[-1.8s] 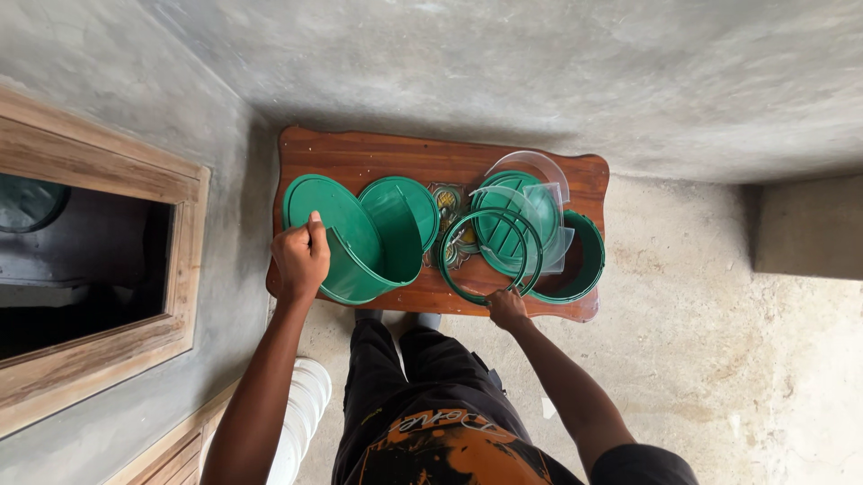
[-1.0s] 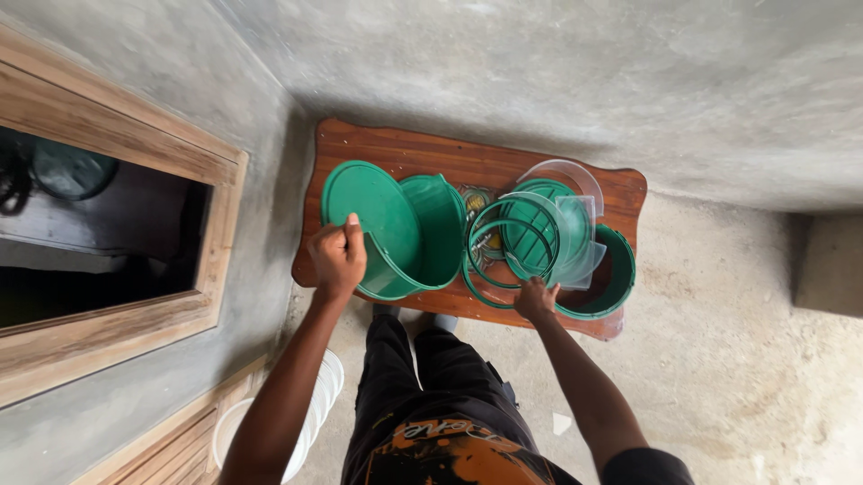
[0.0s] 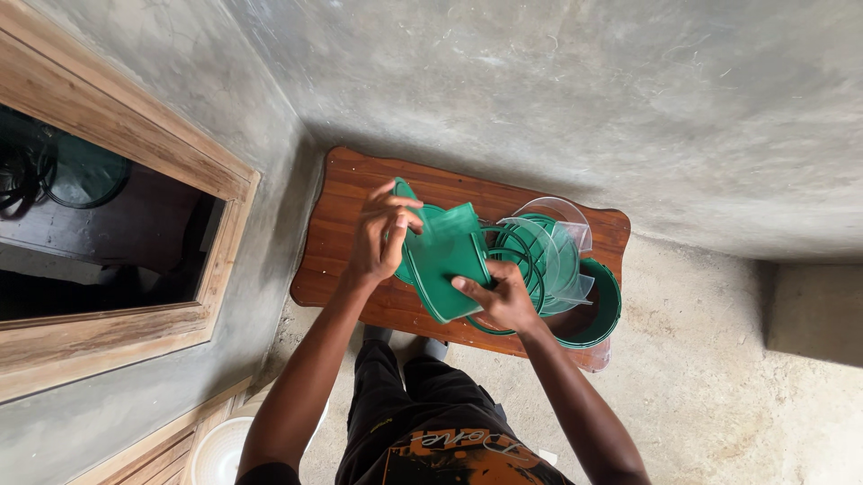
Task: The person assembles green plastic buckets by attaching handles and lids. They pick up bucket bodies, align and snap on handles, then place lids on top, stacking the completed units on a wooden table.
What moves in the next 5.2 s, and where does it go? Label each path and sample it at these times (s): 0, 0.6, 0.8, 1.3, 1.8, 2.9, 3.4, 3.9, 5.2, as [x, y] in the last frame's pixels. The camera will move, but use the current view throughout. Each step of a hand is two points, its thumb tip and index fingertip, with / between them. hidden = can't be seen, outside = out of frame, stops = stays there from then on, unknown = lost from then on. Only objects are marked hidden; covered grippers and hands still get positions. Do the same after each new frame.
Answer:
green round plastic lid: [409, 222] [404, 261] [409, 260] [402, 267] [396, 271] [408, 251] [402, 268] [414, 271] [396, 273]
green curved wall panel: [450, 264] [458, 276] [466, 272] [465, 265] [460, 258] [471, 250] [450, 236] [457, 232] [458, 247]
left hand: [400, 215]/[414, 230] [426, 211]/[410, 236] [438, 216]/[414, 240] [434, 218]/[409, 244] [435, 218]/[408, 244] [414, 220]/[407, 221] [392, 223]/[398, 247] [406, 207]/[409, 238] [440, 214]/[413, 246]
right hand: [456, 285]/[454, 282] [475, 226]/[480, 252] [484, 212]/[489, 243] [478, 204]/[473, 234] [470, 205]/[464, 236] [517, 191]/[516, 225] [474, 204]/[475, 196] [493, 216]/[497, 246] [457, 200]/[453, 227]

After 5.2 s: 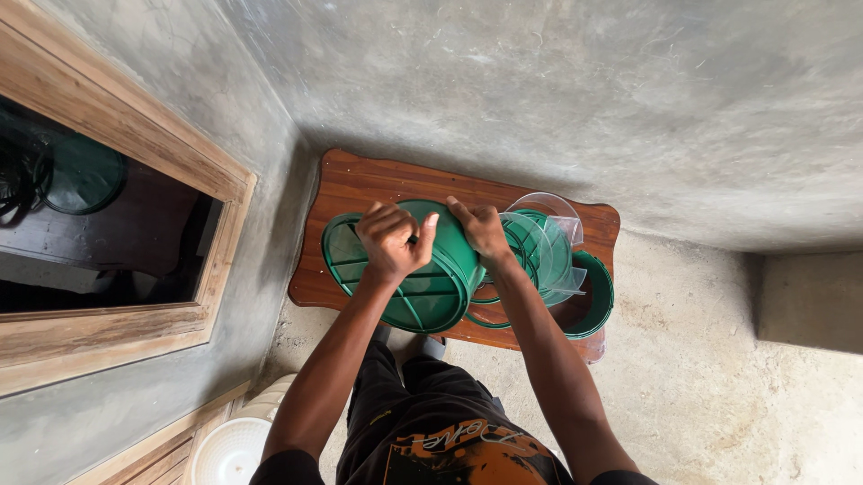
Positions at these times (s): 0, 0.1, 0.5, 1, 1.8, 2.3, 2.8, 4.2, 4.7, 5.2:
green round plastic lid: [392, 272] [390, 273] [399, 279] [396, 271] [374, 323] [372, 351] [438, 330] [437, 261] [421, 267] [437, 280]
green curved wall panel: [453, 245] [451, 246] [487, 231] [514, 235] [486, 263] [496, 265] [563, 288] [620, 335] [614, 336] [612, 337]
left hand: [434, 213]/[409, 245] [431, 214]/[406, 245] [400, 224]/[386, 251] [398, 178]/[381, 221] [420, 233]/[411, 227] [453, 294]/[450, 291] [514, 320]/[514, 304] [402, 236]/[394, 254] [383, 250]/[379, 267] [461, 299]/[436, 297]
right hand: [451, 200]/[448, 227] [448, 202]/[445, 227] [491, 194]/[487, 215] [535, 203]/[527, 209] [482, 280]/[470, 270] [488, 291]/[482, 280] [549, 307]/[541, 313] [607, 349]/[609, 347] [612, 345]/[608, 352] [495, 319]/[469, 329]

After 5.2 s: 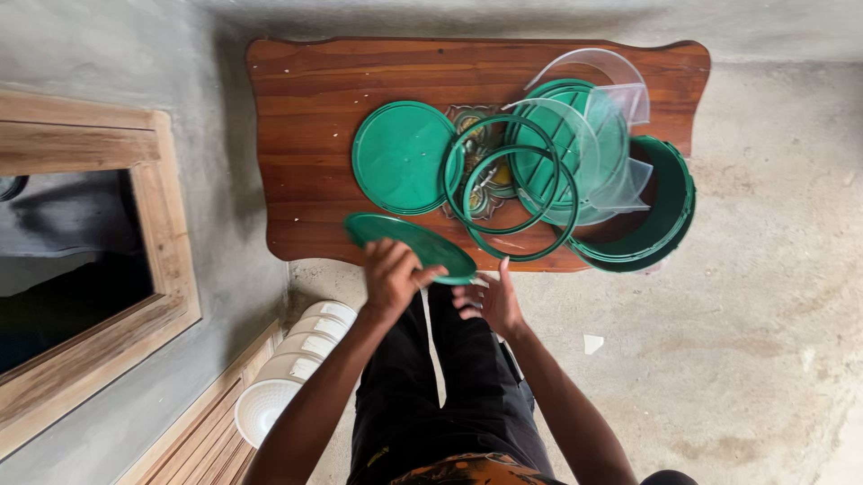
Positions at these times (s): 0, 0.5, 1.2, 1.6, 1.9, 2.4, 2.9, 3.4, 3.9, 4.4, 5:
green round plastic lid: [411, 248] [414, 194] [395, 185] [384, 172] [398, 172] [413, 169] [413, 166] [412, 171] [387, 162] [356, 146] [348, 141]
green round plastic lid: [407, 158] [407, 158] [407, 158] [407, 158] [407, 158] [407, 158] [395, 158] [384, 158] [372, 158] [344, 137] hidden
green plastic ring: [502, 174] [502, 174] [502, 174] [503, 179] [523, 170] [522, 179] [508, 163] stops
left hand: [447, 270]/[413, 270] [358, 239]/[332, 221] [355, 225]/[352, 213] [347, 210]/[345, 199] [357, 207]/[354, 196] [375, 203]/[360, 185] [377, 204]/[358, 186] [371, 205]/[357, 184] [342, 191]/[335, 168] [311, 176]/[294, 162] [433, 197]/[436, 204]
right hand: [500, 262]/[470, 273] [461, 226]/[458, 218] [450, 226]/[446, 214] [463, 226]/[467, 216] [508, 233]/[508, 228] [507, 241]/[513, 236] [457, 190]/[466, 160] [446, 174]/[467, 141] [429, 167]/[436, 138] [401, 172]/[409, 133] [572, 190]/[586, 198]

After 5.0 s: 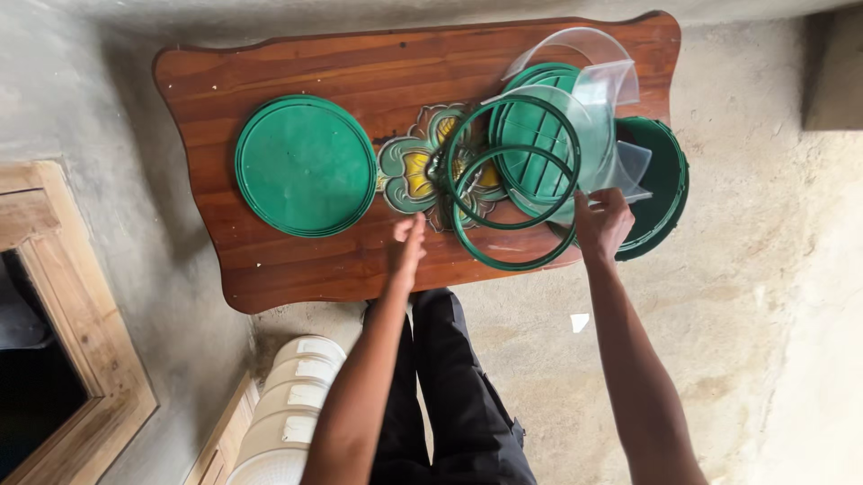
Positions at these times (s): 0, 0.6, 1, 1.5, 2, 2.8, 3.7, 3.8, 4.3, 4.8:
green plastic ring: [514, 207] [528, 214] [527, 218] [502, 226] [436, 278] [366, 301] [389, 265] [389, 262] [395, 259] [398, 259]
green plastic ring: [512, 162] [531, 176] [529, 214] [503, 220] [436, 271] [364, 297] [388, 264] [389, 261] [395, 258] [399, 258]
left hand: [420, 218]/[422, 223] [474, 231]/[449, 230] [468, 244]/[444, 228] [434, 244]/[419, 225] [371, 258]/[369, 262] [316, 303]/[311, 299] [346, 276]/[331, 279] [345, 270]/[333, 275] [338, 268]/[323, 260] [430, 262]/[424, 235]
right hand: [577, 193]/[593, 199] [571, 204]/[596, 195] [576, 218]/[587, 198] [557, 235]/[571, 208] [487, 260]/[497, 240] [419, 273]/[412, 259] [439, 250]/[447, 244] [441, 248]/[448, 244] [454, 255]/[458, 243] [542, 267]/[539, 260]

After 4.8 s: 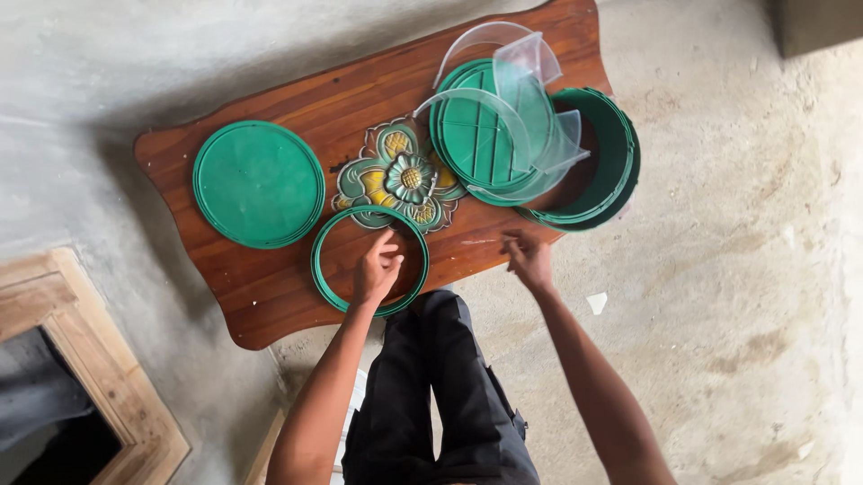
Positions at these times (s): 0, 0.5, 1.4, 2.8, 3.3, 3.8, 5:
clear curved plastic panel: [522, 81] [522, 81] [531, 102] [456, 177] [451, 167] [424, 151] [400, 105]
clear curved plastic panel: [502, 109] [502, 109] [502, 109] [502, 109] [481, 104] [434, 134] [402, 101]
left hand: [399, 257]/[390, 233] [446, 239]/[430, 206] [526, 171]/[510, 141] [453, 172]/[429, 169] [457, 167]/[428, 164] [435, 161]/[410, 150] [391, 215]/[384, 209]
right hand: [506, 238]/[503, 233] [562, 212]/[575, 197] [583, 144]/[583, 137] [525, 162]/[538, 140] [527, 157]/[527, 132] [496, 188]/[493, 163] [422, 171]/[427, 165]

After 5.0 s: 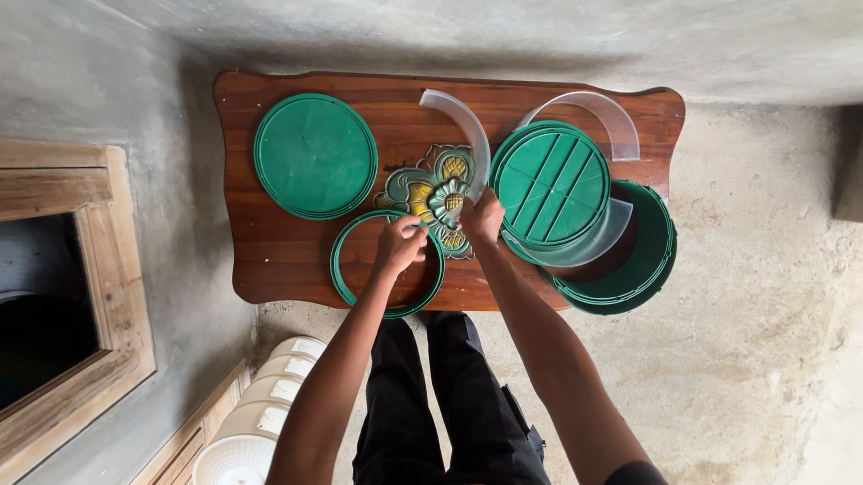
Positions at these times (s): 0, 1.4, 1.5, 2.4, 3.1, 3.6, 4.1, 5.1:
clear curved plastic panel: [593, 248] [607, 249] [605, 250] [417, 154] [455, 130] [461, 134] stops
clear curved plastic panel: [596, 102] [596, 102] [596, 102] [596, 102] [590, 107] [597, 100] [558, 91] [395, 147]
left hand: [424, 230]/[419, 220] [528, 285]/[518, 227] [529, 292]/[523, 228] [415, 194]/[413, 188] [458, 172]/[454, 166] [446, 182]/[451, 165] [437, 164]/[428, 151] [417, 199]/[417, 191]
right hand: [469, 199]/[475, 194] [618, 247]/[611, 257] [620, 243]/[612, 252] [513, 182]/[511, 172] [617, 170]/[625, 155] [643, 158]/[643, 150] [602, 174]/[615, 148] [446, 235]/[458, 217]

